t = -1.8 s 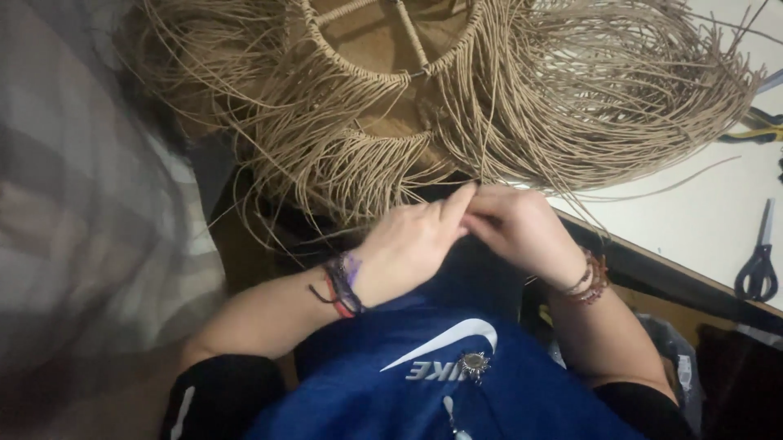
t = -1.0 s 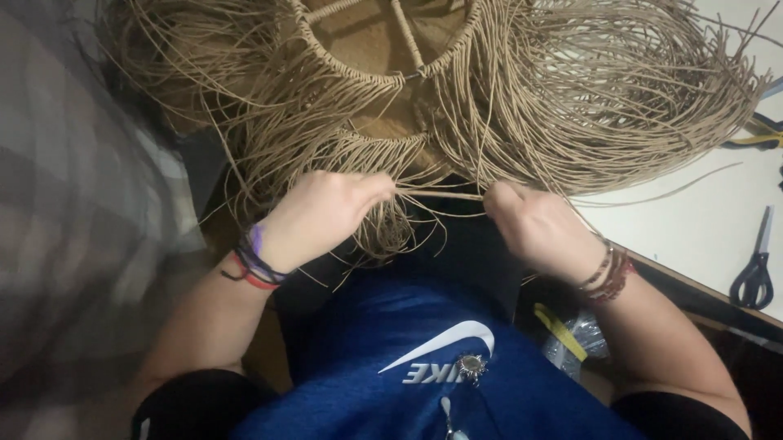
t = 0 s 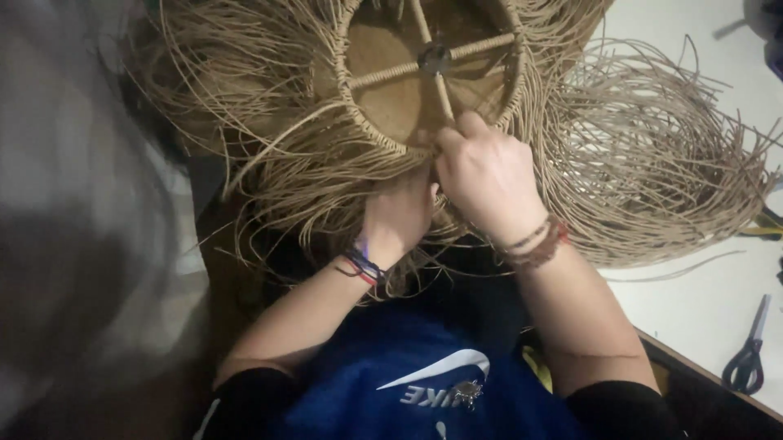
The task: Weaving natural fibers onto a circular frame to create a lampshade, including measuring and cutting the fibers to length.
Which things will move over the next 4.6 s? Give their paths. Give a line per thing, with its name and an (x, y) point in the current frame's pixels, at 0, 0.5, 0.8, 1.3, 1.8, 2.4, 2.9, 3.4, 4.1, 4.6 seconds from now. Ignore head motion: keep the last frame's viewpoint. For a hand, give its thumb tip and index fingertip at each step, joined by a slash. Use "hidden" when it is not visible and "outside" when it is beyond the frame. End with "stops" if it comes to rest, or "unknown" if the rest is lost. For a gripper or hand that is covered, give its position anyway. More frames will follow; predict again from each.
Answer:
tan fiber strand: (431, 153) (450, 176) (462, 159) (429, 161) (410, 201) (449, 185) (444, 160) (443, 183) hidden hidden
left hand: (437, 184)/(429, 163) (461, 243)/(464, 237) (457, 136)/(450, 129) (391, 169)/(404, 116) (335, 164)/(298, 174) (393, 116)/(397, 173) (370, 6)/(371, 62) (470, 233)/(464, 237) (368, 247)/(352, 244) (551, 287)/(557, 273)
right hand: (446, 152)/(449, 153) (466, 217)/(444, 199) (469, 175)/(472, 165) (454, 196)/(444, 195) (452, 192)/(437, 191) (456, 188)/(447, 177) (452, 196)/(452, 199) (432, 234)/(419, 235) (570, 281)/(574, 277) (556, 295)/(570, 280)

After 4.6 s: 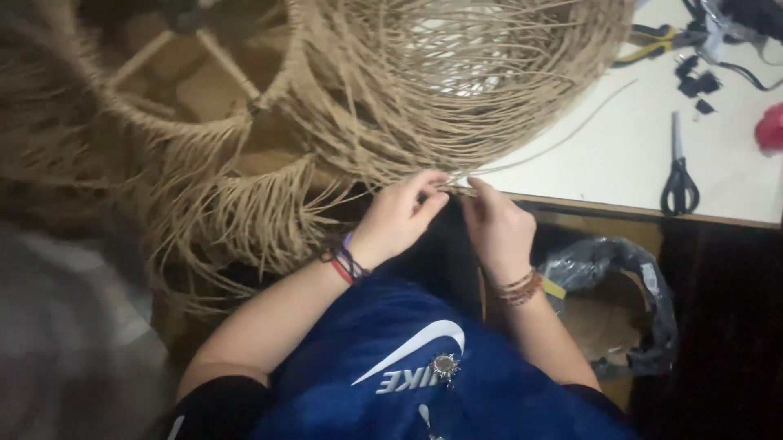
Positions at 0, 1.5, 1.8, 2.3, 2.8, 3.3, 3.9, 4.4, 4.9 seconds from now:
tan fiber strand: (455, 187) (498, 203) (507, 181) (498, 186) (484, 182) (492, 174) (422, 219) (426, 201) (467, 192)
left hand: (443, 195)/(447, 179) (422, 141)/(433, 172) (406, 91)/(420, 112) (447, 178)/(449, 146) (458, 148)/(458, 150) (462, 175)/(472, 172) (309, 22)/outside outside (453, 187)/(476, 173)
right hand: (465, 201)/(469, 180) (595, 220)/(572, 225) (630, 185)/(614, 193) (561, 162)/(542, 181) (513, 185)/(510, 190) (561, 170)/(535, 160) (573, 186)/(558, 201) (612, 211)/(599, 220) (476, 215)/(455, 226)

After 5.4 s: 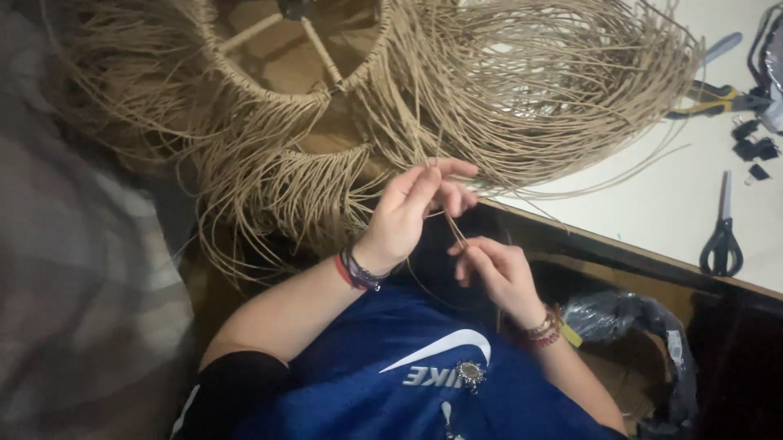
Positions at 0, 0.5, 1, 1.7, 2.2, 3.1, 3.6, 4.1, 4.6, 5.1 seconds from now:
tan fiber strand: (453, 226) (430, 231) (465, 266) (518, 278) (499, 267) (352, 136) (338, 106) (343, 105) (364, 115) (338, 136)
left hand: (432, 166)/(467, 164) (427, 186)/(454, 198) (446, 288)/(466, 248) (506, 302)/(522, 248) (463, 248)/(465, 252) (331, 174)/(338, 157) (358, 137)/(353, 117) (360, 126)/(357, 133) (346, 98)/(349, 110) (283, 92)/(297, 49)
right hand: (469, 246)/(453, 256) (441, 252)/(429, 256) (448, 279)/(450, 284) (517, 282)/(524, 283) (525, 287)/(528, 293) (363, 103)/(348, 87) (325, 63)/(329, 67) (333, 84)/(328, 65) (367, 139)/(374, 134) (356, 130)/(352, 147)

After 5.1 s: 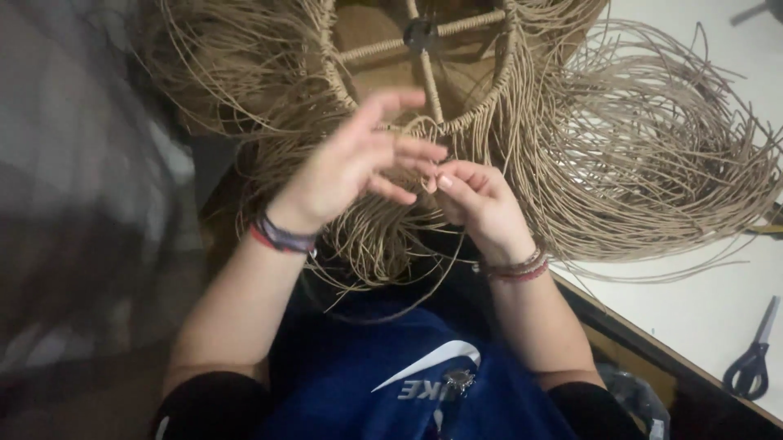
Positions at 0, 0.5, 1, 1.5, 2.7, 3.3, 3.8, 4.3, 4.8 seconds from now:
tan fiber strand: (428, 181) (430, 171) (393, 191) (434, 152) (421, 256) hidden hidden hidden hidden
tan fiber strand: hidden hidden hidden hidden hidden hidden (542, 276) (526, 337) (580, 317)
left hand: (396, 132)/(420, 91) (397, 188)/(416, 180) (366, 209)/(355, 180) (377, 14)/(369, 75) (403, 246)/(380, 234) (467, 263)/(457, 264) (511, 179)/(527, 185) (499, 184)/(506, 200) (551, 319)/(551, 332)
right hand: (443, 176)/(432, 189) (458, 165)/(445, 178) (445, 164)/(430, 173) (445, 171)/(445, 172) (453, 258)/(443, 235) (558, 257)/(566, 248) (608, 299)/(609, 297) (642, 343)/(626, 333) (588, 327)/(591, 287)

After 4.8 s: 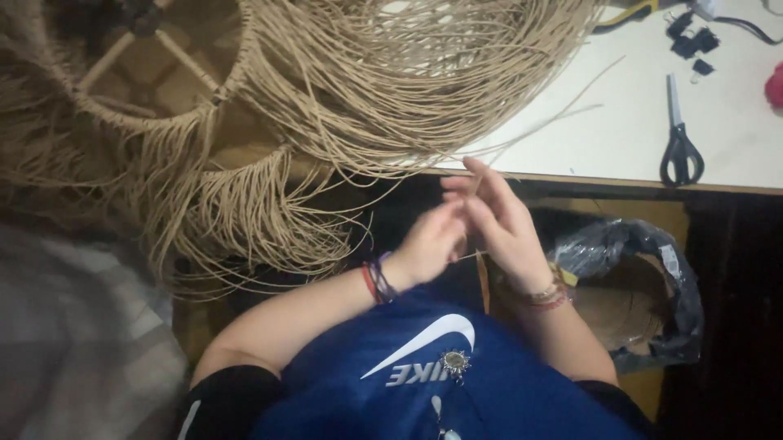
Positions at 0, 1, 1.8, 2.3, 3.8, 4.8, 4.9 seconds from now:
tan fiber strand: (475, 196) (391, 201) (396, 199) (366, 188) (355, 222) (302, 189) (308, 220)
left hand: (462, 212)/(469, 225) (368, 157)/(383, 150) (338, 151)/(352, 156) (339, 160)/(358, 164) (340, 236)/(340, 206) (212, 221)/(236, 215) (231, 252)/(250, 234)
right hand: (467, 200)/(461, 162) (414, 205)/(410, 224) (402, 173)/(397, 172) (371, 197)/(365, 194) (366, 220)/(369, 219) (386, 177)/(397, 176) (370, 176)/(376, 179)

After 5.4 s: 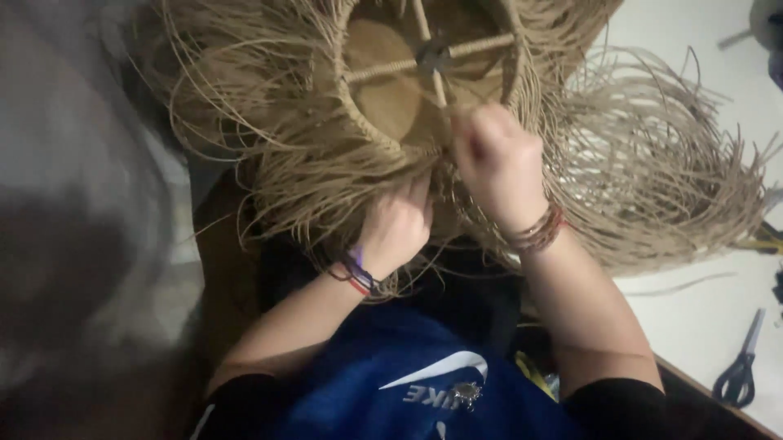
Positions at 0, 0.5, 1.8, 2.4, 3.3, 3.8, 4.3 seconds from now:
tan fiber strand: (443, 153) (444, 170) (415, 206) (447, 184) (438, 169) hidden hidden
left hand: (437, 198)/(434, 175) (435, 196)/(426, 206) (317, 149)/(321, 152) (419, 149)/(432, 189) (446, 187)/(448, 223) (420, 264)/(404, 266) (587, 413)/(567, 400)
right hand: (460, 126)/(453, 112) (459, 172)/(462, 119) (455, 195)/(441, 199) (460, 193)/(447, 182) (435, 213)/(429, 203) (474, 290)/(471, 271) (580, 401)/(582, 395)

